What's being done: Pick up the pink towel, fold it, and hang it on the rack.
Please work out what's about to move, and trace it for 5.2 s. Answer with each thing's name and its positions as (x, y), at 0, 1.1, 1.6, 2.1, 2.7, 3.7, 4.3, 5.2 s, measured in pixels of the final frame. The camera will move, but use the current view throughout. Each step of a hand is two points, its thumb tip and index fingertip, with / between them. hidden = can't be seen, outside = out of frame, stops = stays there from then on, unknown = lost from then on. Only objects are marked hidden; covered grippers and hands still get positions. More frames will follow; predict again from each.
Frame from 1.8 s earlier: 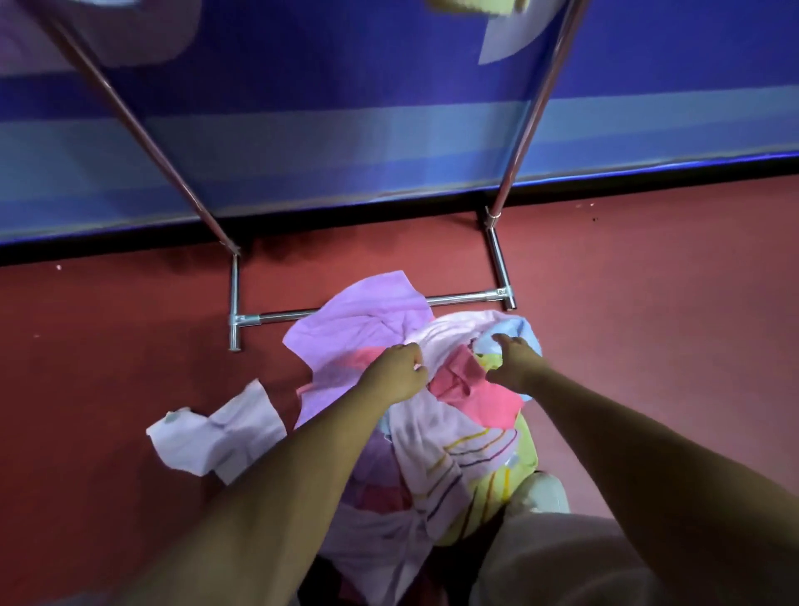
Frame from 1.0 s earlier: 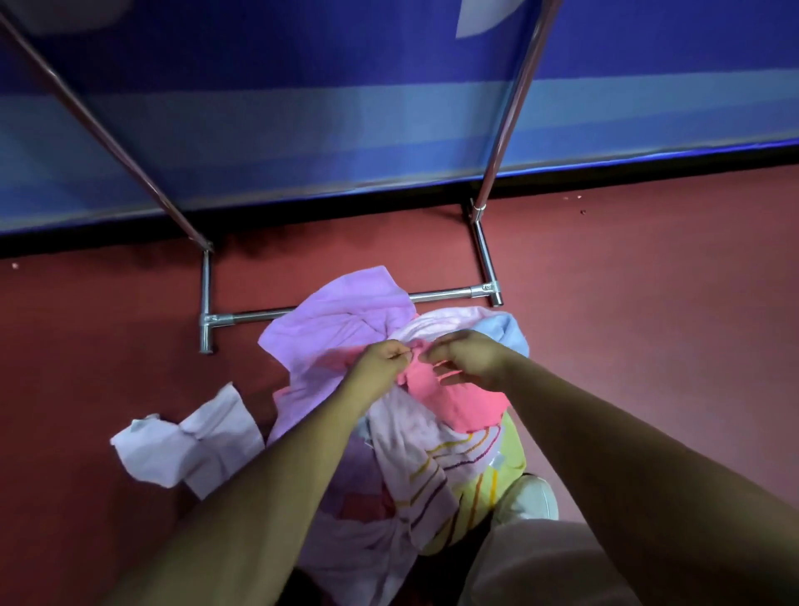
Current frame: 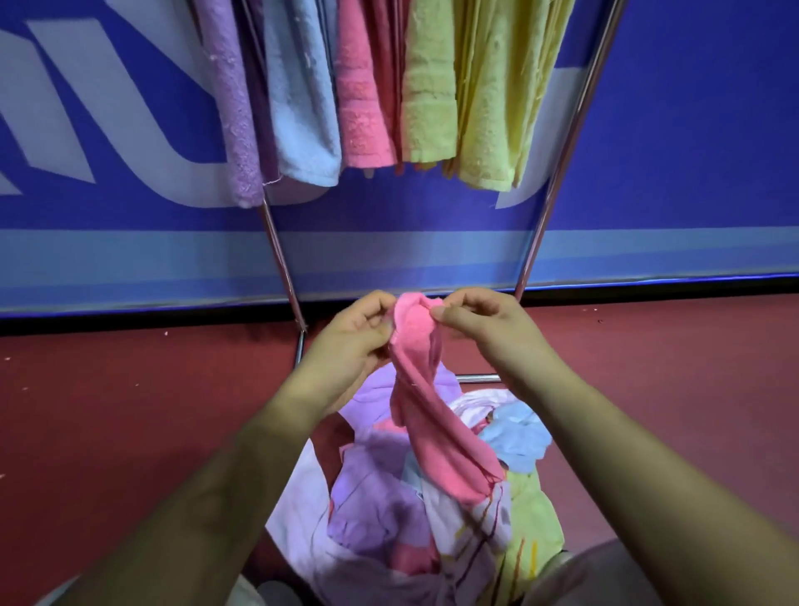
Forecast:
pink towel: (431, 412) (414, 362) (414, 364) (431, 397) (420, 408) (430, 382) (428, 383) (422, 118)
left hand: (405, 326)/(416, 316) (288, 238)/(295, 244) (289, 258)/(299, 261) (381, 319)/(400, 289) (422, 310)/(421, 312) (373, 300)/(356, 317) (359, 287)/(363, 277) outside
right hand: (431, 313)/(442, 323) (470, 305)/(496, 310) (501, 281)/(516, 285) (463, 285)/(465, 290) (441, 311)/(443, 306) (474, 296)/(465, 284) (473, 299)/(481, 305) outside

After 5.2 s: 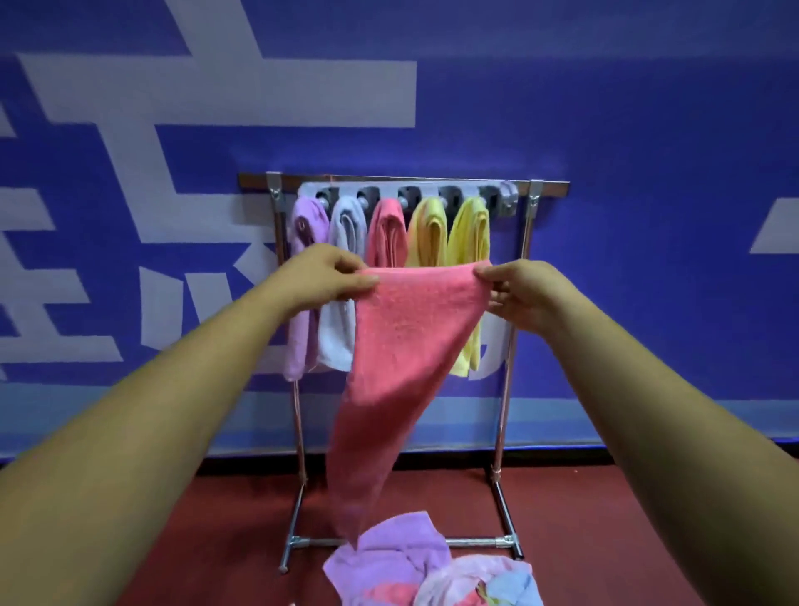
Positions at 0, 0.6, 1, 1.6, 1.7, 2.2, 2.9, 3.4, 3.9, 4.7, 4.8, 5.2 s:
pink towel: (397, 369) (429, 397) (445, 417) (450, 431) (444, 431) (398, 412) (413, 384) (406, 405) (378, 411) (391, 431) (387, 433) (411, 412)
left hand: (378, 285)/(373, 292) (370, 235)/(379, 237) (417, 269)/(436, 263) (474, 279)/(476, 272) (476, 279)/(483, 276) (433, 237)/(427, 239) (408, 248)/(401, 254) (409, 234)/(410, 227) (401, 283)/(394, 269) (386, 306)/(381, 290) (383, 310)/(378, 291) (399, 360)/(405, 354)
right hand: (470, 275)/(470, 277) (488, 244)/(497, 231) (491, 250)/(494, 245) (478, 252)/(477, 247) (471, 252)/(468, 247) (440, 245)/(426, 240) (448, 242)/(436, 240) (432, 241)/(427, 229) (410, 229)/(410, 226) (406, 319)/(394, 347) (403, 340)/(404, 343) (426, 289)/(425, 291)

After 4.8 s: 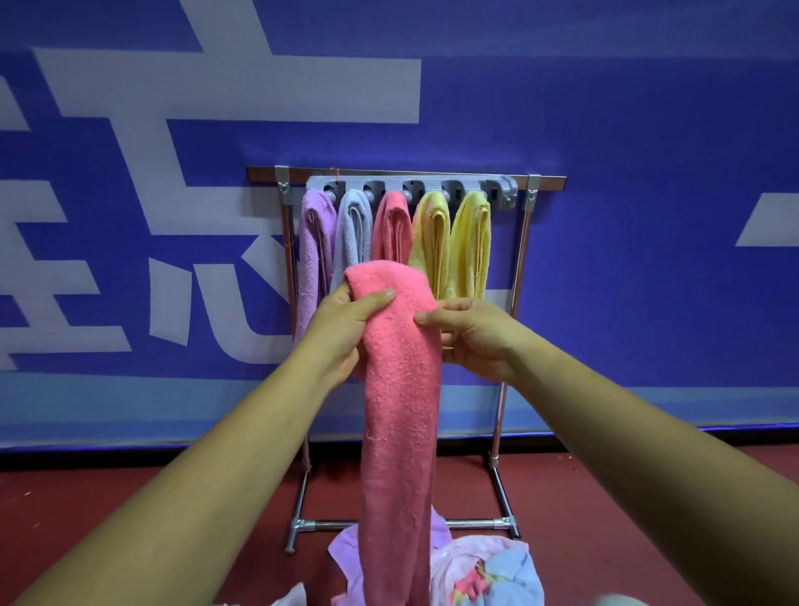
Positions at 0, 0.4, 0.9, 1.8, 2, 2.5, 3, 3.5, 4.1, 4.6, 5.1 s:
pink towel: (399, 406) (423, 386) (407, 400) (424, 408) (436, 404) (438, 385) (523, 349) (572, 252) (537, 234) (521, 253) (471, 340)
left hand: (396, 294)/(390, 276) (411, 339)/(415, 335) (392, 296)/(396, 282) (412, 331)/(421, 329) (418, 315)/(427, 309) (452, 289)/(463, 286) (495, 293)/(491, 304) (534, 218)/(538, 216) (503, 185)/(503, 178) (502, 196)/(502, 194) (478, 247)/(483, 240)
right hand: (414, 321)/(416, 323) (435, 274)/(434, 277) (419, 325)/(417, 324) (447, 311)/(448, 309) (448, 312)/(446, 313) (456, 275)/(436, 268) (512, 277)/(518, 284) (554, 209)/(558, 212) (529, 187)/(537, 185) (520, 202)/(528, 203) (531, 256)/(525, 263)

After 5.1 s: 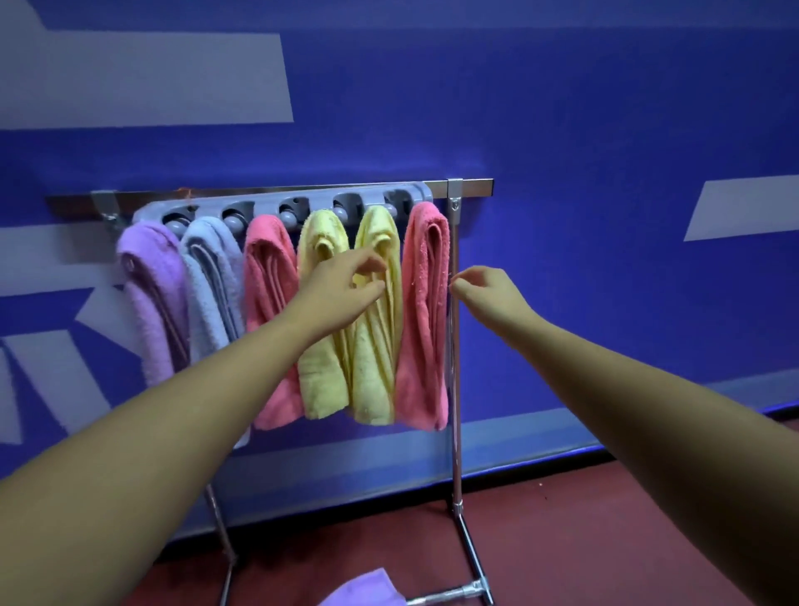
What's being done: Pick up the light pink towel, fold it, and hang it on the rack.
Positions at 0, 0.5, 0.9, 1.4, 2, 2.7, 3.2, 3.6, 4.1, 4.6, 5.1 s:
left hand: (381, 285)/(387, 273) (314, 527)/(317, 524) outside outside outside outside/(317, 596) (240, 578)/(261, 565) outside/(302, 573) outside (295, 604)/(314, 588) (263, 584)/(282, 557)
right hand: (455, 287)/(450, 297) (388, 520)/(400, 509) outside outside outside (327, 597)/outside (310, 583)/(313, 600) outside/(307, 569) (353, 572)/(352, 574) outside/(300, 589) (358, 581)/(362, 600)

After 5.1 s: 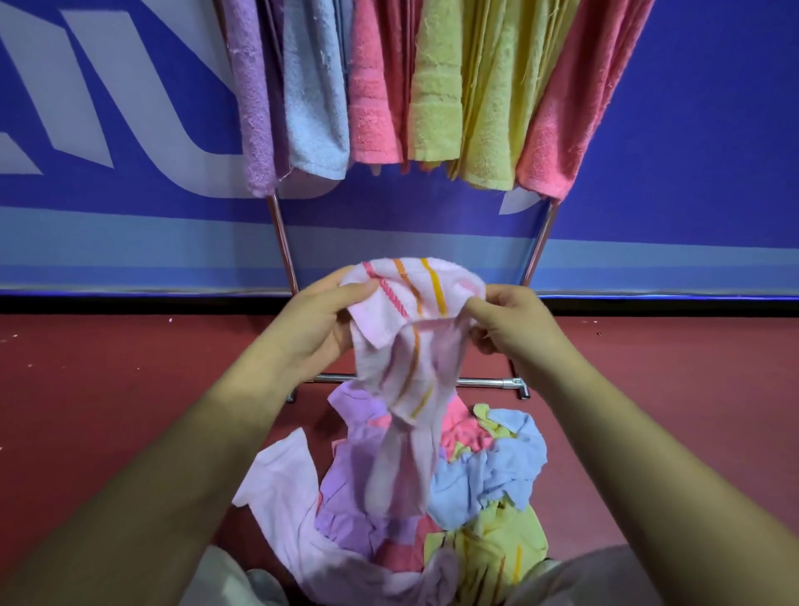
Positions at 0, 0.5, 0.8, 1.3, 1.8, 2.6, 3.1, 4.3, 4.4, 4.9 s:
light pink striped towel: (408, 369) (398, 385) (404, 376) (403, 372) (392, 392) (384, 392) (399, 371) (384, 170) (388, 176) (387, 165)
left hand: (375, 290)/(389, 278) (410, 321)/(426, 311) (387, 342)/(372, 346) (364, 309)/(367, 298) (394, 316)/(382, 319) (389, 300)/(380, 312) (353, 307)/(340, 311) outside outside outside
right hand: (465, 311)/(468, 326) (408, 312)/(415, 319) (462, 277)/(460, 292) (492, 272)/(495, 275) (450, 297)/(448, 287) (407, 312)/(410, 317) (452, 282)/(453, 286) outside outside outside

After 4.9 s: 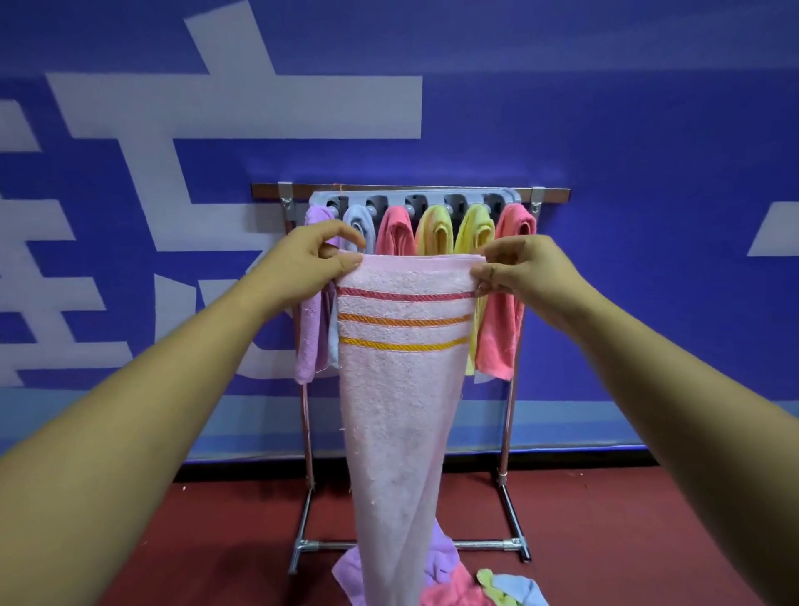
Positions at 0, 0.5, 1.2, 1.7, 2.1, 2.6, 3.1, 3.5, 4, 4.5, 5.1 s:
light pink striped towel: (399, 406) (422, 419) (416, 430) (398, 419) (387, 419) (399, 429) (408, 419) (402, 410) (410, 431) (415, 420) (438, 417)
left hand: (359, 256)/(367, 256) (403, 295)/(418, 294) (429, 285)/(417, 282) (417, 265)/(416, 270) (422, 268)/(404, 275) (398, 269)/(384, 252) (408, 265)/(401, 249) (387, 258)/(393, 267) (409, 357)/(409, 348) (391, 308)/(391, 295) (419, 349)/(422, 345)
right hand: (476, 270)/(472, 265) (479, 270)/(482, 269) (436, 283)/(431, 279) (429, 274)/(423, 270) (415, 277)/(418, 274) (429, 265)/(429, 261) (414, 290)/(405, 282) (407, 303)/(402, 301) (422, 273)/(420, 287) (425, 348)/(422, 349) (442, 300)/(442, 312)

